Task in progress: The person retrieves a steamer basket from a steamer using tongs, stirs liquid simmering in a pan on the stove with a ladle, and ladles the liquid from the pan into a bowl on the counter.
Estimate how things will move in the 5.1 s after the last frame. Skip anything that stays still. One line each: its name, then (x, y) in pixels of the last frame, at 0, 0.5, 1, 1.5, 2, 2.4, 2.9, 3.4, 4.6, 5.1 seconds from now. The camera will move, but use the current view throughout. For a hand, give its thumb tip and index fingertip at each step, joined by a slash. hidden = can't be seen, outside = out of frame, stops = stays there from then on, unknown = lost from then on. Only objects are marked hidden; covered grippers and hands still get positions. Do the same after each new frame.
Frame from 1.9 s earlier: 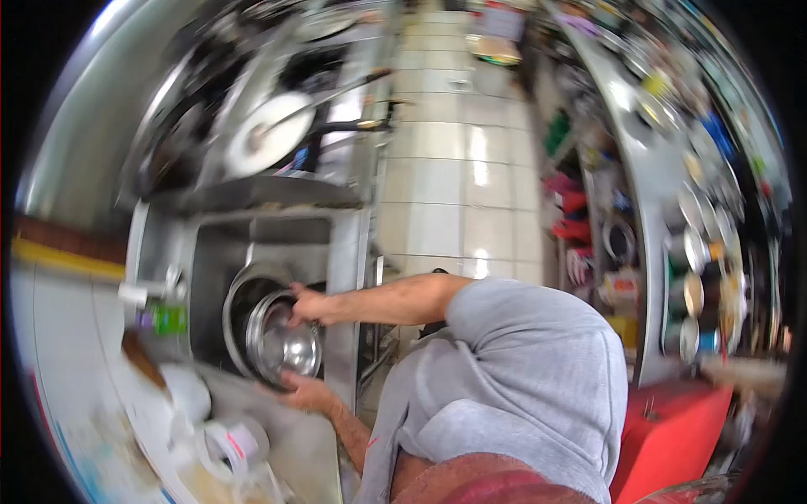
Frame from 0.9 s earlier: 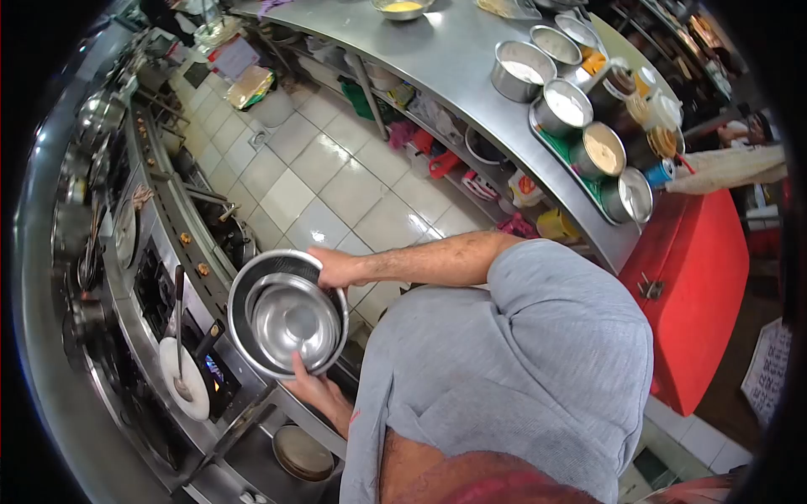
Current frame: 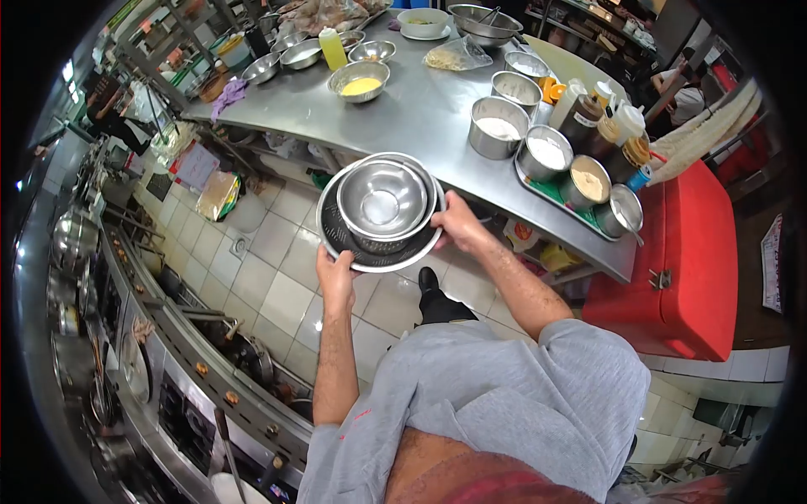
stack of steel bowls in a colander: (381, 209) (418, 111) (424, 92) (424, 92) (424, 92) (424, 92) (424, 92) (424, 92) (424, 92) hidden
small clear plastic bag of pale food: (454, 55) (449, 53) outside (378, 137) (323, 154) (270, 122) (256, 62) (283, 0) outside (274, 14)
left hand: (350, 255)/(343, 238) (397, 132)/(387, 125) (390, 76)/(355, 63) (383, 139)/(379, 127) (322, 140)/(320, 139) (252, 109)/(261, 114) (202, 142)/(206, 144) (201, 169)/(202, 174) (198, 191)/(198, 196) (200, 208)/(201, 215)
right hand: (432, 218)/(434, 206) (460, 56)/(479, 37) outside (359, 78)/(350, 79) (321, 144)/(305, 127) (258, 129)/(260, 107) (251, 56)/(260, 51) outside outside (232, 2)/outside

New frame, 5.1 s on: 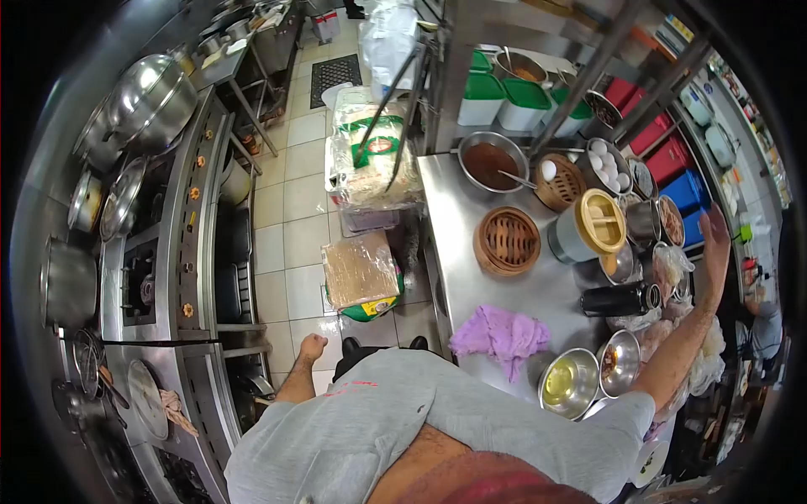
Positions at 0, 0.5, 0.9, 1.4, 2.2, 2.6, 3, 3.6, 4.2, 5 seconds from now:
long metal tongs: (398, 103) (400, 101) (304, 105) (213, 94) (215, 29) (192, 3) (164, 21) (154, 36) (167, 19) (225, 57)
large domed steel steamer lid: (146, 93) (146, 93) (146, 93) (146, 93) (144, 83) (134, 80) (114, 88) (105, 95) (109, 89) (141, 74)
bamboo steamer basket with dumplings: hidden hidden hidden hidden hidden hidden (152, 61) (156, 61) (149, 39) (248, 92)
left hand: (326, 339)/(321, 340) (268, 323)/(266, 325) (181, 252)/(181, 247) (203, 136)/(208, 123) (125, 66)/(122, 69) (114, 69)/(110, 71) (83, 95)/(79, 99) (80, 99)/(76, 103) (81, 98)/(78, 102) (140, 59)/(143, 53)
right hand: (706, 216)/(710, 204) (386, 118)/(419, 117) (300, 109)/(313, 101) (196, 95)/(207, 85) (213, 16)/(213, 21) outside (156, 17)/(158, 21) (145, 40)/(151, 41) (158, 1)/(160, 3) (234, 48)/(235, 56)

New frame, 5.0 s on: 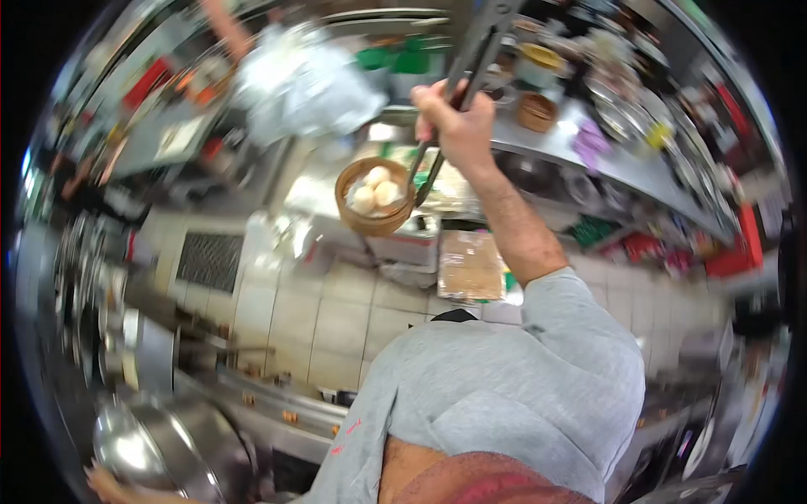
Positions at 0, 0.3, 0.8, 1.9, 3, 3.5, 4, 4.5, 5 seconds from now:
long metal tongs: (460, 94) (649, 149) (741, 214) (687, 82) (652, 63) (659, 54) (691, 74) (669, 99) (552, 99)
bamboo steamer basket with dumplings: (375, 195) (548, 191) (682, 207) (661, 86) (635, 80) (633, 87) stops
left hand: (96, 446)/(88, 436) (230, 292)/(214, 290) (532, 272)/(524, 265) (570, 257)/(568, 260) (604, 259)/(599, 264) (594, 266)/(588, 268) (570, 257)/(565, 257) (556, 352)/(552, 353) (585, 356)/(582, 357)
right hand: (418, 93)/(427, 105) (639, 138)/(639, 149) (739, 196)/(738, 201) (691, 73)/(689, 76) (654, 59)/(654, 61) (658, 56)/(658, 58) (686, 81)/(685, 74) (651, 74)/(635, 75) (498, 71)/(493, 83)

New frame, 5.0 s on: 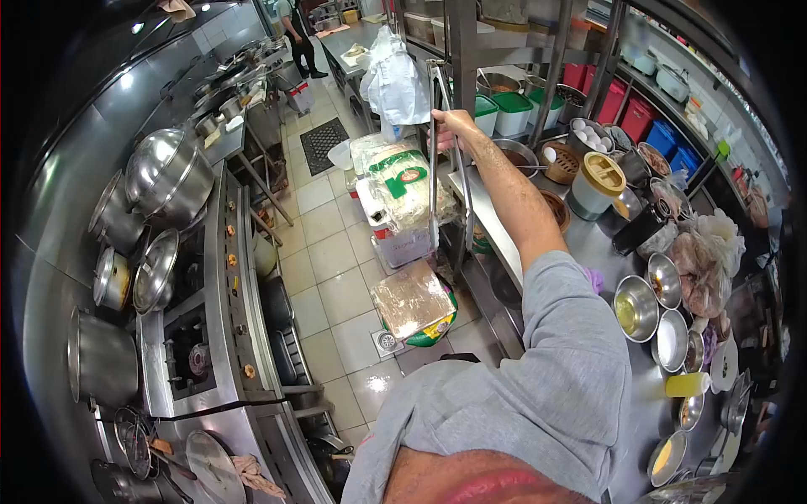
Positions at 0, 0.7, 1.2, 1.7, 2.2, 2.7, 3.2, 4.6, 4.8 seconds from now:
long metal tongs: (448, 151) (470, 129) hidden hidden hidden hidden hidden hidden hidden
left hand: (370, 440)/(370, 439) (372, 370)/(374, 369) (459, 394)/(458, 389) (490, 460)/(491, 455) (524, 474)/(525, 472) outside outside outside outside
right hand: (431, 112)/(430, 123) (578, 314)/(581, 307) (695, 463)/(694, 461) unknown

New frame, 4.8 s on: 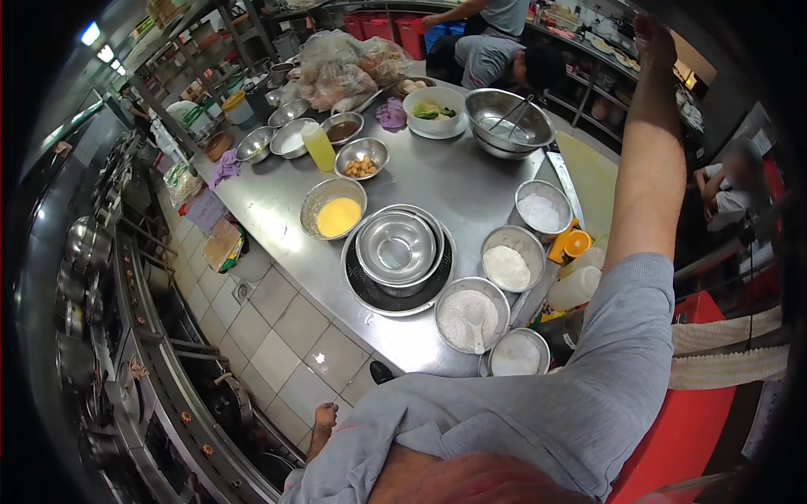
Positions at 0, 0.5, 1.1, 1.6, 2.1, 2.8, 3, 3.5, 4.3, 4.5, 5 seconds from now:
left hand: (338, 405)/(335, 403) (339, 421)/(337, 420) (341, 410)/(339, 410) (331, 438)/(331, 440) (311, 466)/(314, 468) (344, 439)/(347, 438) (333, 471)/(337, 469) (318, 497)/(322, 496) (327, 483)/(328, 484) stops
right hand: (653, 18)/(652, 18) (614, 1)/outside (497, 32)/(494, 28) (226, 170)/(225, 161) (185, 469)/(170, 469) (194, 495)/(193, 495) (189, 503)/(187, 499) outside (188, 502)/(190, 503) (188, 499)/(188, 501) (191, 476)/(184, 482)

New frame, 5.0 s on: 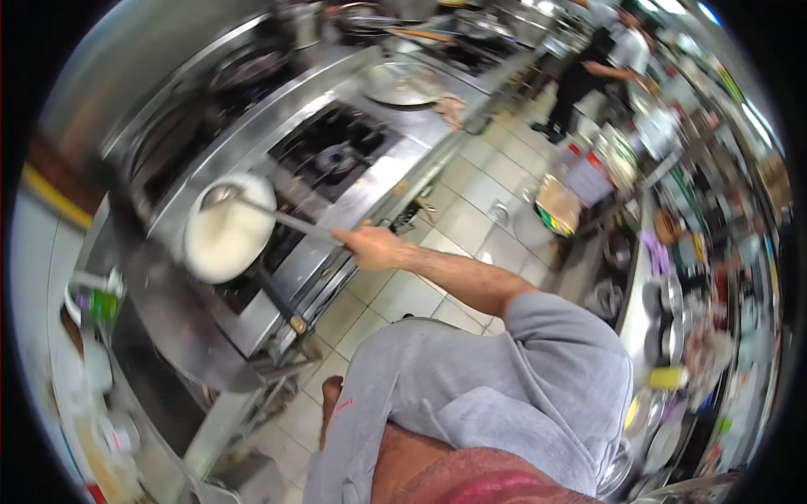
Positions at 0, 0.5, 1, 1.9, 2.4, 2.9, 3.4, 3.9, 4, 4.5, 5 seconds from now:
metal ladle with wooden handle: (280, 219) (275, 247) (281, 268) (273, 250) (269, 216) (269, 267) (253, 281) (252, 263) (253, 257) (255, 219) (240, 268)
frying pan with black handle: (230, 228) (230, 228) (230, 228) (228, 227) (221, 235) (212, 244) stops
left hand: (344, 377)/(342, 380) (338, 359)/(340, 362) (280, 332)/(299, 323) (294, 306)/(292, 311) (293, 310)/(291, 308) (167, 354)/(151, 368) (172, 347)/(155, 362) (174, 351)/(159, 362) stops
right hand: (362, 257)/(339, 233) (303, 285)/(303, 276) (312, 299)/(315, 294) (348, 300)/(325, 273) (347, 249)/(323, 223) (325, 299)/(312, 280) (305, 300)/(295, 285) (325, 298)/(304, 275) (326, 297)/(306, 271) (339, 247)/(313, 224) (285, 291)/(277, 277)

